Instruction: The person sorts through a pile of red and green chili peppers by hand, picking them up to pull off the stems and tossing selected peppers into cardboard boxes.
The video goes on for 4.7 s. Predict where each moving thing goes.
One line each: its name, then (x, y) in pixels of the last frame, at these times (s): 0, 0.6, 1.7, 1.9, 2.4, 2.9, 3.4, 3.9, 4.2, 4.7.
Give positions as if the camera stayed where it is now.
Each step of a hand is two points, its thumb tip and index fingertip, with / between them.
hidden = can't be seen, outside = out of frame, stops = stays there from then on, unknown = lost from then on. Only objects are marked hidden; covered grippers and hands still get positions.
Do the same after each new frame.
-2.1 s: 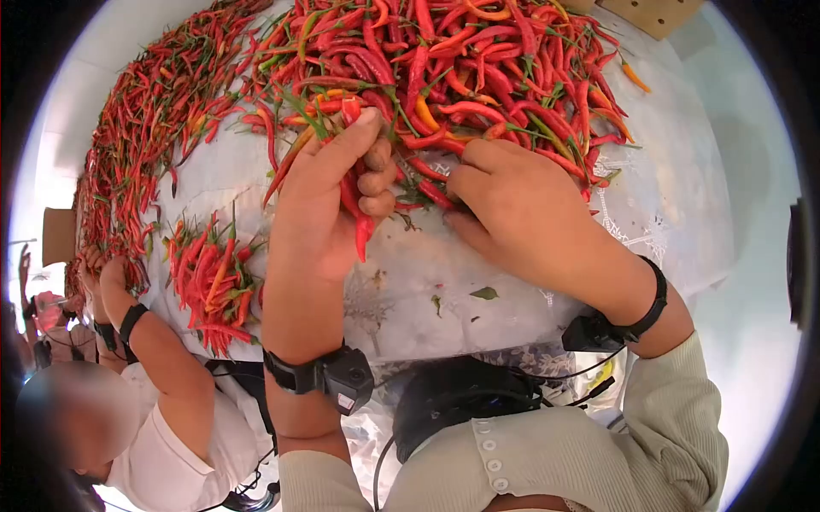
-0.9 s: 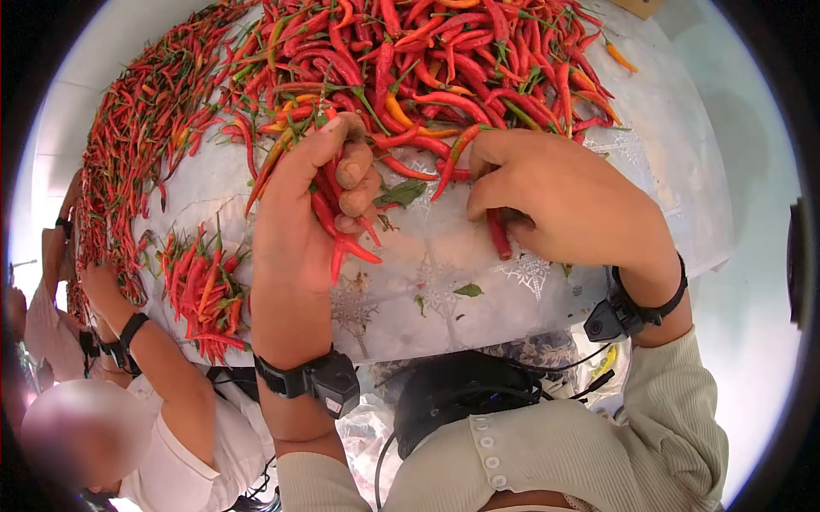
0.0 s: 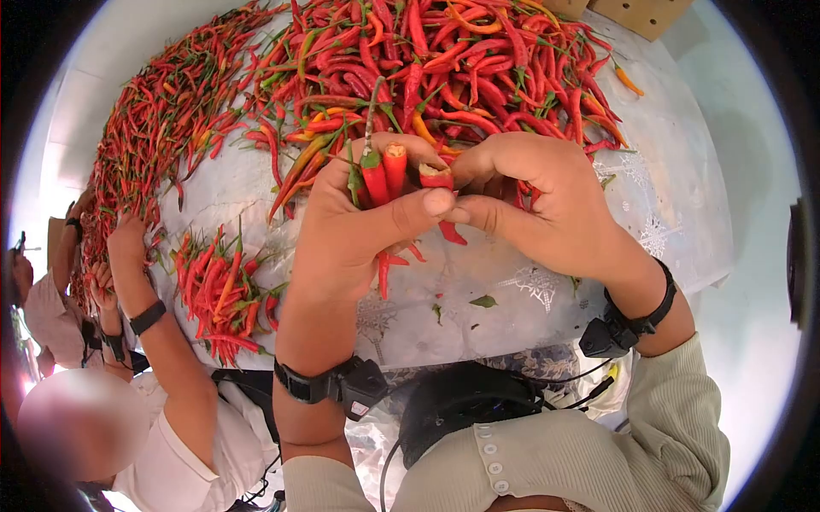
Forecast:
bunch of red chili peppers: (387, 198) (395, 199) (368, 203) (373, 205) (370, 210) (341, 211) (341, 200) (336, 202) (324, 198) (313, 198)
broken orange-red chili piece: hidden hidden hidden hidden hidden hidden (430, 145) (470, 108) (556, 21) hidden
left hand: (443, 199)/(425, 155) (410, 161)/(408, 144) (355, 135)/(396, 135) (369, 139)/(400, 147) (380, 148)/(403, 152) (295, 129)/(333, 135) (319, 134)/(340, 125) (337, 138)/(341, 153) (319, 139)/(332, 146) (293, 136)/(300, 150)
right hand: (462, 206)/(463, 181) (484, 189)/(480, 161) (495, 152)/(492, 120) (511, 138)/(506, 106) (468, 217)/(454, 201) (459, 182)/(443, 152) (463, 162)/(461, 138) (498, 120)/(475, 109) (595, 62)/(578, 40) unknown

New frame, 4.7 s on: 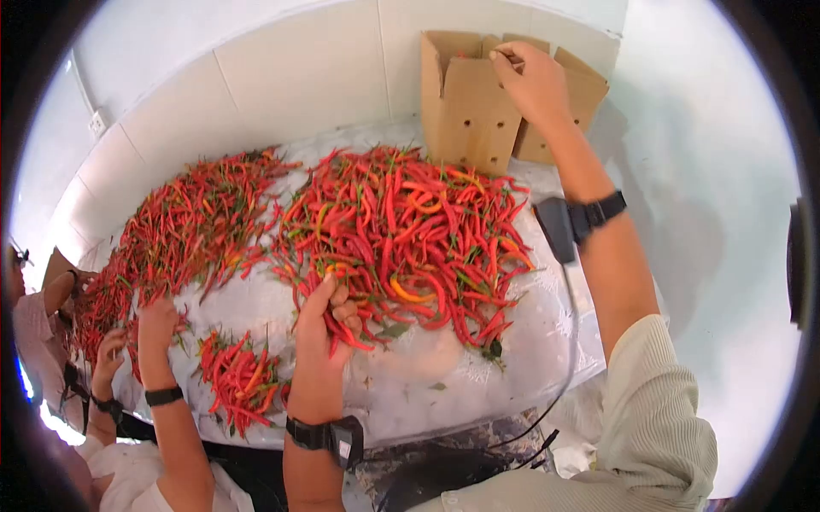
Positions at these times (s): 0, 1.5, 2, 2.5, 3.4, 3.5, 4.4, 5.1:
bunch of red chili peppers: (333, 314) (381, 321) (355, 313) (359, 317) (357, 315) (350, 316) (344, 316) (364, 318)
left hand: (324, 276)/(328, 285) (387, 294)/(400, 297) (340, 281)/(365, 273) (358, 285)/(367, 278) (357, 286)/(364, 280) (343, 284)/(350, 281) (340, 283)/(353, 278) (362, 290)/(375, 279)
right hand: (497, 53)/(504, 50) (430, 306)/(413, 290) (441, 275)/(438, 263) (430, 268)/(428, 256) (423, 301)/(425, 293) (428, 291)/(431, 283) (428, 293)/(427, 280) (425, 303)/(423, 287)

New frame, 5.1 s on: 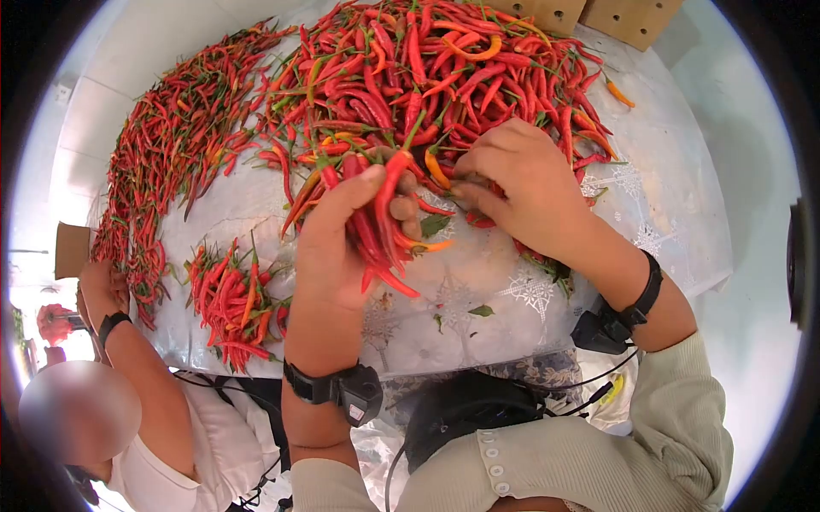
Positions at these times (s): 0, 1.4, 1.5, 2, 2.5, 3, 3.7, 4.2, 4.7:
bunch of red chili peppers: (372, 220) (360, 213) (361, 217) (361, 214) (354, 213) (364, 215) (416, 228) (388, 215) (379, 215)
orange chili pepper: (436, 169) (678, 52) (651, 65) (617, 94) (635, 107) (651, 119) stops
left hand: (366, 175)/(390, 154) (357, 187)/(362, 153) (359, 186)/(362, 154) (356, 184)/(359, 154) (353, 181)/(356, 155) (365, 181)/(375, 159) (440, 197)/(431, 177) (393, 185)/(400, 158) (383, 192)/(398, 168)
right hand: (471, 191)/(468, 167) (677, 73)/(677, 76) (660, 81)/(661, 82) (632, 99)/(636, 94) (636, 103)/(638, 97) (559, 165)/(567, 150) (486, 248)/(480, 222) (548, 155)/(563, 151) (531, 191)/(527, 167)

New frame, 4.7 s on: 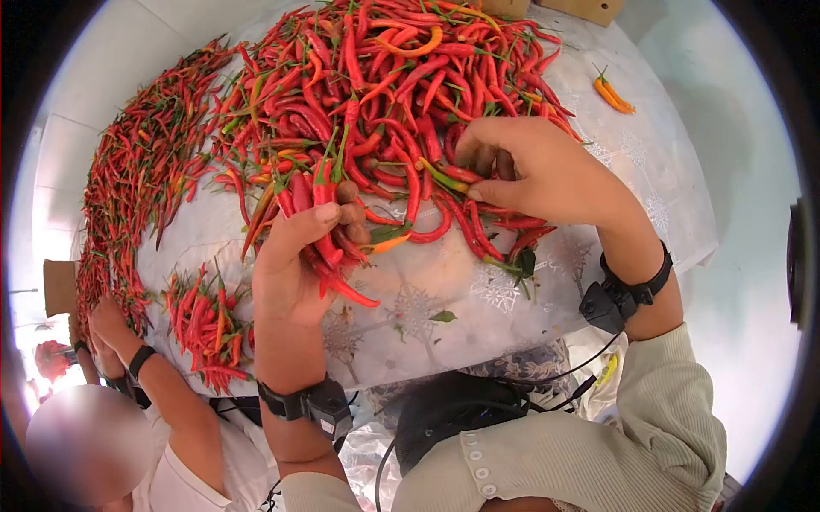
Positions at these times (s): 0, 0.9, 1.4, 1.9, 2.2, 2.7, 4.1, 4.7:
bunch of red chili peppers: (320, 234) (346, 229) (295, 226) (291, 232) (285, 240) (274, 247) (349, 244) (327, 244)
green chili pepper: (445, 179) (448, 180) (450, 181) (532, 70) hidden hidden hidden hidden
left hand: (318, 212)/(337, 183) (376, 214)/(364, 169) (267, 196)/(295, 168) (266, 196)/(291, 179) (262, 203)/(283, 191) (254, 204)/(274, 190) (383, 223)/(382, 190) (351, 228)/(352, 183)
right hand: (481, 189)/(474, 163) (404, 231)/(404, 214) (469, 199)/(478, 178) (535, 62)/(532, 48) unknown

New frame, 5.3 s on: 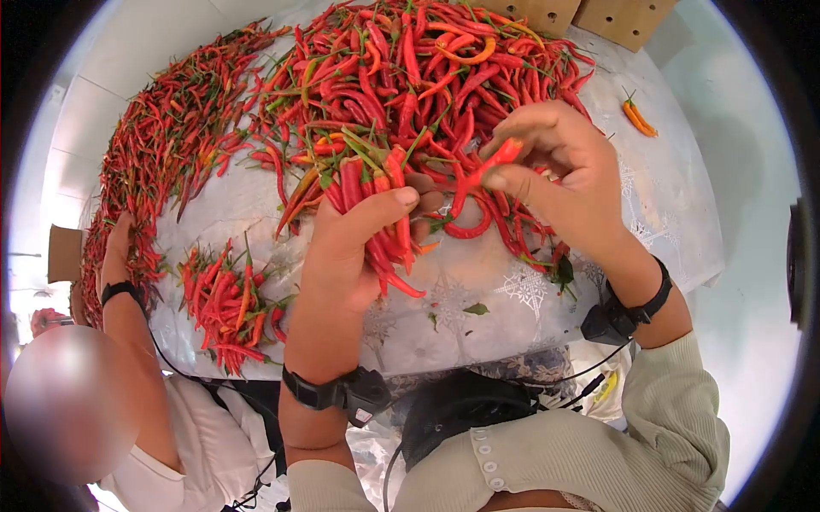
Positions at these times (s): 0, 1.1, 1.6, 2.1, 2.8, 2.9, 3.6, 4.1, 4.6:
bunch of red chili peppers: (378, 218) (378, 217) (397, 231) (276, 210) (201, 286) (205, 282) (224, 280) stops
left hand: (406, 193)/(409, 171) (403, 191)/(404, 175) (429, 206)/(439, 189) (329, 229)/(286, 165) (209, 283)/(187, 259) (219, 275)/(188, 250) (248, 262)/(216, 225) (446, 227)/(443, 203) (442, 162)/(434, 153)
right hand: (491, 181)/(500, 141) (476, 154)/(482, 136) (472, 210)/(461, 186) (491, 183)/(494, 164) (486, 193)/(484, 179) (489, 188)/(487, 174) (531, 146)/(530, 127) (499, 196)/(483, 184) (511, 162)/(509, 139)

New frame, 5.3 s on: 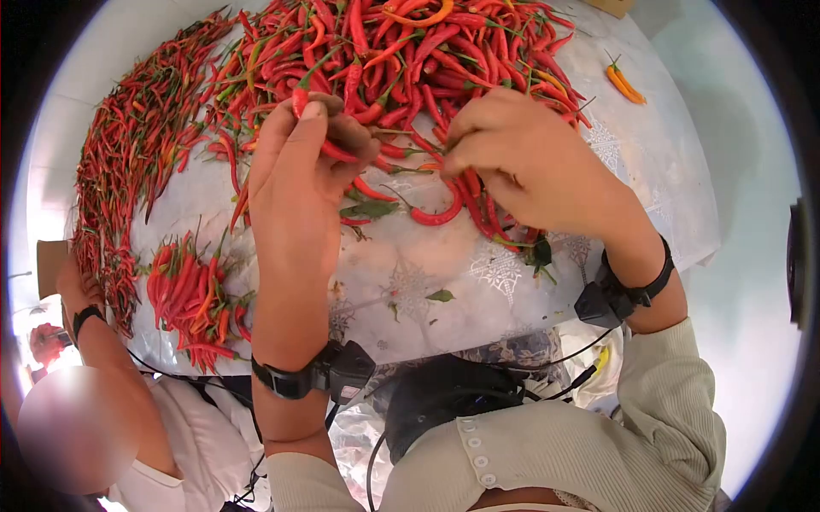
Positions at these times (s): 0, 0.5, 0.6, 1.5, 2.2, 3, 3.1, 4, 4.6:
small bunch of red chili peppers: (320, 132) (320, 135) (319, 134) (361, 169) (361, 163) (364, 166) (346, 159) (372, 178) (408, 191)
left hand: (313, 110)/(332, 103) (322, 111)/(321, 116) (318, 113)/(319, 116) (372, 121)/(385, 128) (369, 127)/(379, 124) (359, 114)/(382, 119) (335, 113)/(356, 112) (363, 124)/(384, 132) (418, 141)/(426, 140)
right hand: (484, 175)/(469, 169) (489, 171)/(486, 146) (498, 156)/(497, 129) (462, 149)/(461, 126) (483, 239)/(480, 219) (443, 189)/(444, 164) (444, 208)/(448, 187) (480, 190)/(464, 161) (488, 177)/(479, 160)

